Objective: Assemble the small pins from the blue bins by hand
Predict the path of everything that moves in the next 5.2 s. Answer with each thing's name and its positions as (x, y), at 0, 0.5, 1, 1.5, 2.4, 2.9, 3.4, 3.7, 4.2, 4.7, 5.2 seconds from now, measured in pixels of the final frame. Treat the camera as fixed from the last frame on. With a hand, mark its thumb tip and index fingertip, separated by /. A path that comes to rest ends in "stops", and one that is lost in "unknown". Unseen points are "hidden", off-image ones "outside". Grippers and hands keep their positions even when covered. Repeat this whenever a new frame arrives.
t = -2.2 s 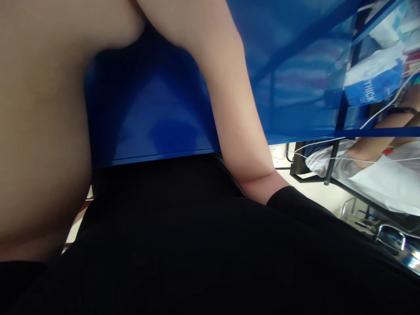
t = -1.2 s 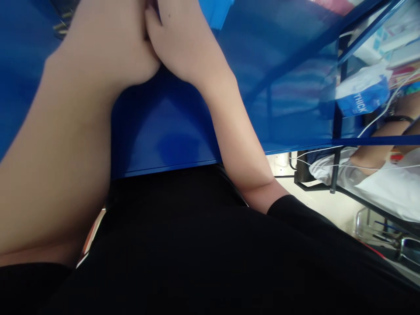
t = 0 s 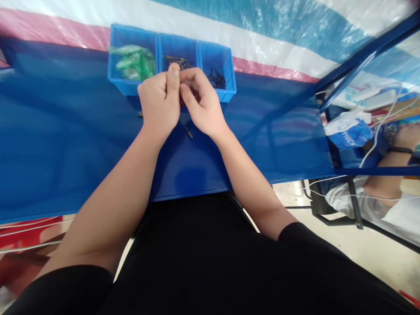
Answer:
left hand: (176, 67)/(171, 96) (177, 66)/(174, 92) (180, 69)/(176, 97) (179, 72)/(180, 92) (189, 82)/(186, 81) (191, 85)/(185, 77) (182, 79)/(182, 77) (179, 77)/(180, 80) (178, 74)/(181, 83) (180, 75)/(182, 85) (179, 74)/(181, 89)
right hand: (180, 82)/(175, 81) (184, 77)/(182, 96) (179, 78)/(178, 79) (185, 74)/(180, 84) (188, 69)/(183, 80) (188, 72)/(181, 80) (190, 70)/(183, 72) (192, 71)/(187, 74) (190, 70)/(188, 76) (186, 73)/(183, 78) (184, 78)/(181, 81)

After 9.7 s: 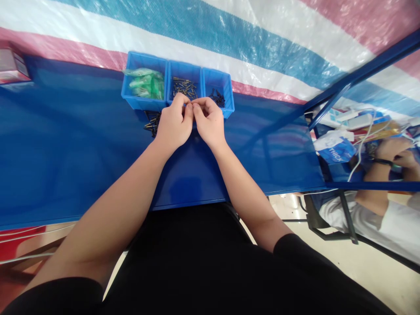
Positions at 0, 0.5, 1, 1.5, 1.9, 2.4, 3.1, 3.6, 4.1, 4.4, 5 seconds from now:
left hand: (195, 103)/(191, 108) (195, 103)/(190, 109) (195, 104)/(189, 110) (196, 109)/(193, 109) (196, 110)/(193, 110) (197, 110)/(193, 110) (196, 110)/(193, 109) stops

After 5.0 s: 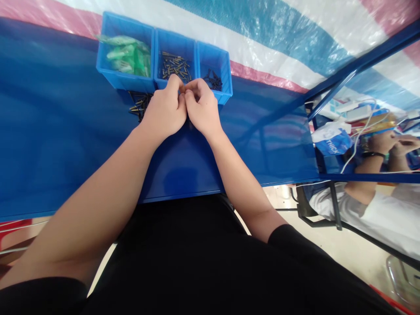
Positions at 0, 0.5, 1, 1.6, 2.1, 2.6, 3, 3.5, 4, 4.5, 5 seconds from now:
left hand: (187, 94)/(185, 91) (188, 96)/(187, 90) (193, 100)/(189, 90) (190, 106)/(189, 92) (192, 107)/(191, 92) (193, 108)/(190, 94) (191, 109)/(191, 95) (189, 107)/(189, 93) (193, 110)/(190, 90) (191, 108)/(189, 96) (191, 107)/(192, 99)
right hand: (186, 88)/(186, 92) (188, 92)/(185, 92) (186, 93)/(186, 94) (184, 94)/(187, 95) (185, 94)/(188, 96) (185, 96)/(188, 97) (185, 96)/(189, 97) (184, 94)/(189, 97) (186, 96)/(187, 96) (187, 97)/(186, 96) (185, 98)/(187, 103)

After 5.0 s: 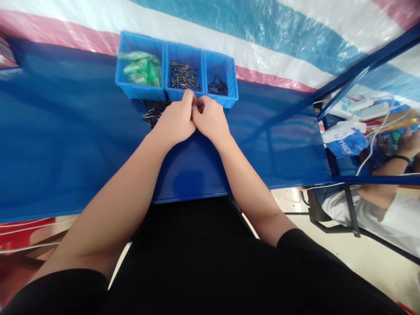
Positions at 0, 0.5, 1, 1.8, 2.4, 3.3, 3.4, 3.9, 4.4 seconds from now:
left hand: (198, 113)/(199, 105) (189, 108)/(195, 105) (185, 95)/(188, 100) (184, 90)/(188, 91) (188, 85)/(188, 89) (189, 87)/(187, 85) (190, 86)/(187, 87) (190, 86)/(188, 89) (183, 81)/(185, 95)
right hand: (193, 104)/(195, 109) (196, 107)/(194, 111) (190, 112)/(190, 112) (185, 112)/(186, 115) (190, 87)/(190, 88) (191, 85)/(189, 87) (192, 86)/(190, 88) (195, 85)/(191, 86) (189, 89)/(189, 87)

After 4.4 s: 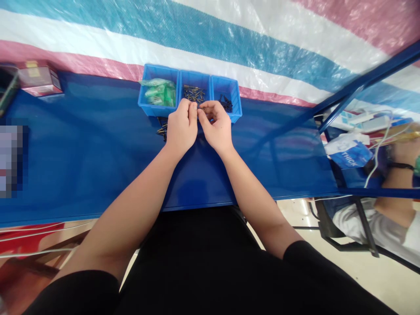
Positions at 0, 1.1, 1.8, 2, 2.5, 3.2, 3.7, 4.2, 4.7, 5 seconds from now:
right hand: (199, 109)/(199, 106) (203, 107)/(199, 116) (198, 109)/(198, 112) (203, 106)/(199, 115) (200, 109)/(197, 109) (205, 105)/(200, 118) (197, 110)/(196, 110) (203, 107)/(199, 119) (199, 108)/(197, 116) (198, 110)/(196, 114)

